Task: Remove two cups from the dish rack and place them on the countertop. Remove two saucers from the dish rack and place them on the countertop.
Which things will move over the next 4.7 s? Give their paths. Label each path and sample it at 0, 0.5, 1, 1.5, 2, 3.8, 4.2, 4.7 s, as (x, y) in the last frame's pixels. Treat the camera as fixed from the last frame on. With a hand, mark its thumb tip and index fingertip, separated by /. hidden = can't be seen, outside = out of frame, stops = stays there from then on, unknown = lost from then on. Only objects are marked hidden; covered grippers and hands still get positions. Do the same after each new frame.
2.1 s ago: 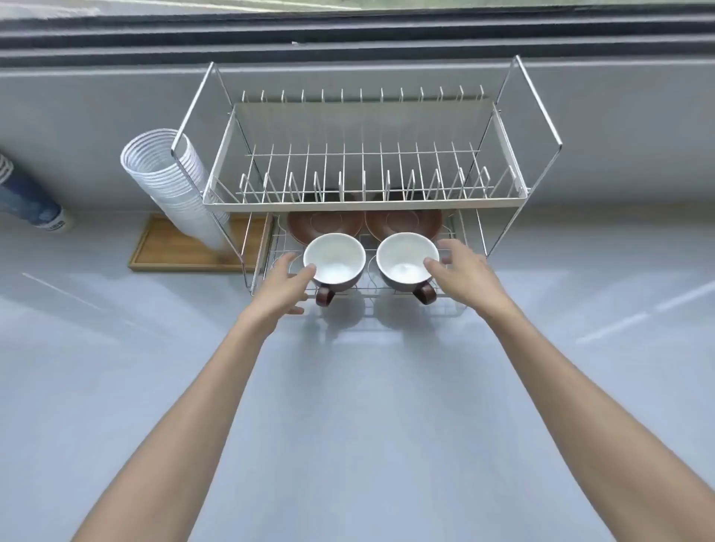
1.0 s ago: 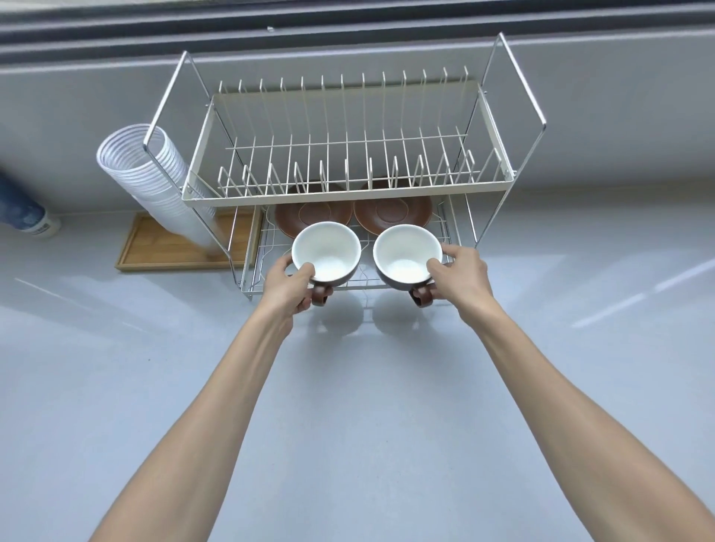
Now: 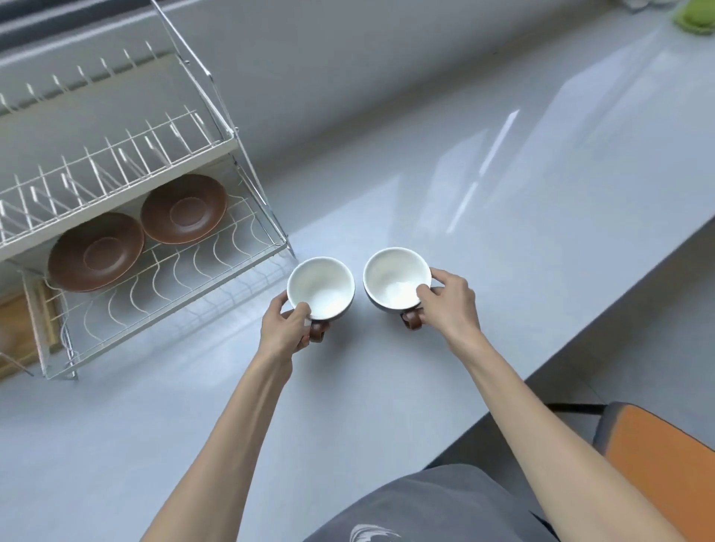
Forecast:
brown cup with white inside: (321, 289) (361, 254) (356, 251) stops
brown cup with white inside: (397, 280) (431, 254) stops
brown saucer: (184, 209) (184, 209) (184, 209) (184, 209) (184, 209) (182, 208) (184, 219) (185, 269)
left hand: (303, 315)/(299, 292) (343, 275)/(337, 258) (339, 272)/(334, 255) (343, 269)/(334, 255) (301, 267)/(300, 257) (158, 201)/(136, 210) (166, 210)/(141, 217) (168, 265)/(125, 259)
right hand: (426, 295)/(414, 276) (459, 273)/(450, 258) (454, 269)/(445, 249) (449, 263)/(449, 256) (390, 251)/(397, 230) (201, 201)/(225, 189) (194, 192)/(216, 190) (211, 242)/(226, 227)

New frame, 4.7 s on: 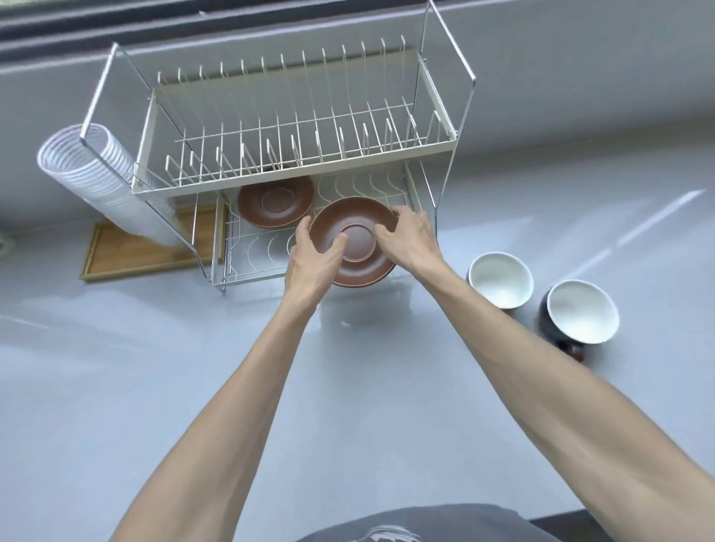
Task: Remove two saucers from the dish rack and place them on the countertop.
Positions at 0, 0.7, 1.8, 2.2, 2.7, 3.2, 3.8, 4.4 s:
brown saucer: (356, 241) (445, 377) (546, 417) stops
left hand: (343, 233)/(306, 215) (438, 363)/(401, 322) (546, 402)/(514, 352) (518, 398)/(503, 376) (403, 342)/(393, 315) (263, 278)/(251, 260) (257, 200)/(243, 195) (257, 182)/(252, 191)
right hand: (380, 225)/(391, 215) (478, 375)/(485, 356) (578, 427)/(593, 416) (562, 415)/(597, 404) (424, 333)/(439, 302) (320, 252)/(334, 221) (290, 203)/(307, 185) (291, 198)/(309, 190)

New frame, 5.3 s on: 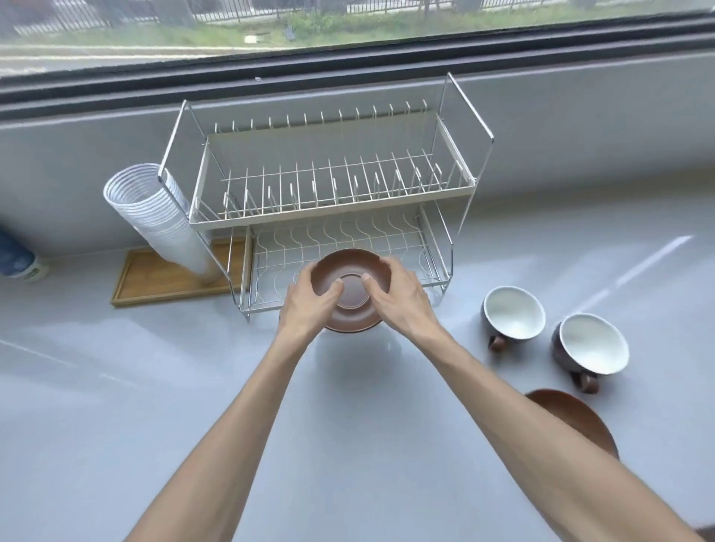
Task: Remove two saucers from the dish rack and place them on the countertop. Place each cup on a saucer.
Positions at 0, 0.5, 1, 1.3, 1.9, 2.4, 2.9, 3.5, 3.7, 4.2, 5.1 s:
brown cup with white inside: (590, 346) (590, 346) (590, 346) (590, 346) (590, 346) (590, 346) (583, 349) (599, 353) (604, 370) (583, 447) (586, 449)
brown saucer: (351, 291) (411, 374) (444, 412) stops
left hand: (341, 279)/(321, 262) (402, 362)/(378, 329) (443, 401)/(416, 364) (444, 397)/(417, 363) (501, 379)/(485, 351) (617, 347)/(584, 315) (609, 343)/(568, 318) (625, 346)/(578, 317) (624, 363)/(610, 349) (596, 440)/(572, 411) (594, 430)/(592, 416)
right hand: (366, 276)/(381, 259) (433, 371)/(451, 350) (470, 414)/(486, 396) (472, 414)/(486, 396) (557, 378)/(557, 362) (639, 354)/(663, 344) (622, 339)/(628, 340) (642, 345)/(641, 347) (648, 365)/(648, 365) (625, 446)/(620, 435) (618, 447)/(619, 442)

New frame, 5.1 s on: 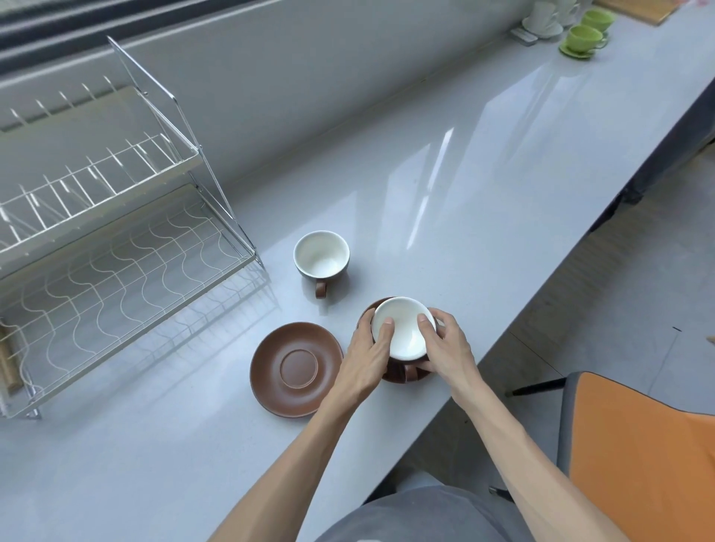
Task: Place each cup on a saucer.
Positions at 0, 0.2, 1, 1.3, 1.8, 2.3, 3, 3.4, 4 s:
brown cup with white inside: (322, 258) (322, 258) (322, 258) (322, 258) (322, 261) (302, 287) (298, 358) stops
left hand: (392, 314)/(391, 304) (389, 310)/(392, 302) (315, 251)/(300, 235) (305, 237)/(291, 234) (299, 240)/(304, 247) (270, 264)/(281, 270) (253, 335)/(278, 339) (251, 342)/(273, 346) (263, 345)/(268, 342)
right hand: (420, 315)/(424, 309) (421, 311)/(423, 307) (332, 248)/(344, 228) (324, 241)/(340, 226) (326, 243)/(336, 242) (306, 265)/(318, 258) (298, 334)/(311, 320) (297, 340)/(304, 328) (302, 339)/(307, 326)

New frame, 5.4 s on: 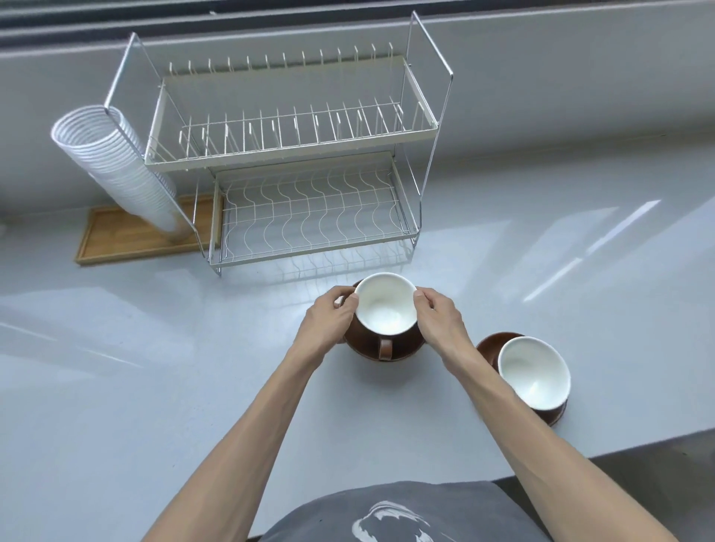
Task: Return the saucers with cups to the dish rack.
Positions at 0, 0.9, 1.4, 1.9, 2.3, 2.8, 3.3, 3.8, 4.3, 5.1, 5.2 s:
brown cup with white inside: (385, 307) (354, 191) (355, 180) stops
brown cup with white inside: (533, 375) (533, 375) (533, 375) (533, 375) (533, 375) (533, 375) (533, 375) (533, 375) (521, 373) (498, 362) (487, 355)
brown saucer: (518, 380) (518, 380) (518, 380) (518, 380) (518, 380) (518, 380) (518, 380) (518, 380) (508, 382) (489, 373) (479, 367)
brown saucer: (384, 322) (356, 211) (357, 198) stops
left hand: (355, 294)/(360, 289) (324, 189)/(328, 187) (339, 179)/(335, 180) (339, 169)/(335, 173) (336, 181)/(339, 187) (358, 209)/(355, 209) (410, 264)/(408, 241) (499, 347)/(490, 315) (519, 360)/(496, 338) (479, 340)/(482, 335) (465, 333)/(470, 328)
right hand: (419, 291)/(415, 314) (383, 171)/(381, 186) (380, 164)/(373, 177) (385, 167)/(381, 176) (381, 169)/(377, 181) (383, 199)/(387, 191) (459, 262)/(465, 242) (547, 343)/(562, 325) (558, 370)/(558, 363) (543, 360)/(527, 350) (529, 351)/(514, 341)

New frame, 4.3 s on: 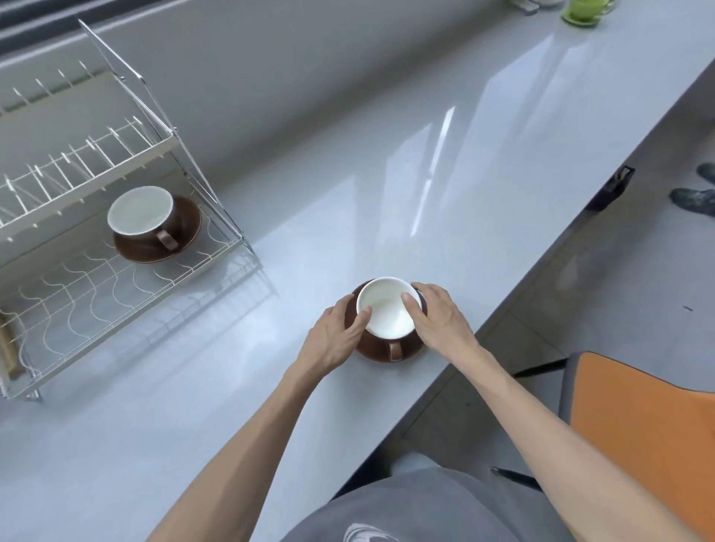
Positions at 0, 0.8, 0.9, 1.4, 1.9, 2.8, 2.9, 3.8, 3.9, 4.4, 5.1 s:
brown cup with white inside: (389, 311) (367, 314) (354, 314) (276, 324) (179, 344) (45, 289) (45, 286) (41, 286) (33, 286) (23, 286) (23, 286)
brown saucer: (389, 323) (369, 326) (358, 326) (284, 336) (195, 356) (65, 304) (64, 301) (55, 299) (46, 298) (25, 295) (25, 295)
left hand: (370, 306)/(354, 295) (333, 308)/(338, 300) (318, 309)/(324, 301) (233, 326)/(239, 319) (117, 355)/(134, 347) outside/(7, 293) outside/(7, 290) outside/(8, 287) outside/(4, 283) outside (98, 226)/(96, 236)
right hand: (406, 294)/(410, 286) (393, 293)/(383, 290) (379, 291)/(369, 289) (293, 296)/(291, 304) (189, 308)/(194, 323) (61, 251)/(68, 271) (61, 250)/(74, 275) (52, 253)/(66, 268) (40, 253)/(61, 268) (73, 252)/(76, 246) (136, 209)/(150, 200)

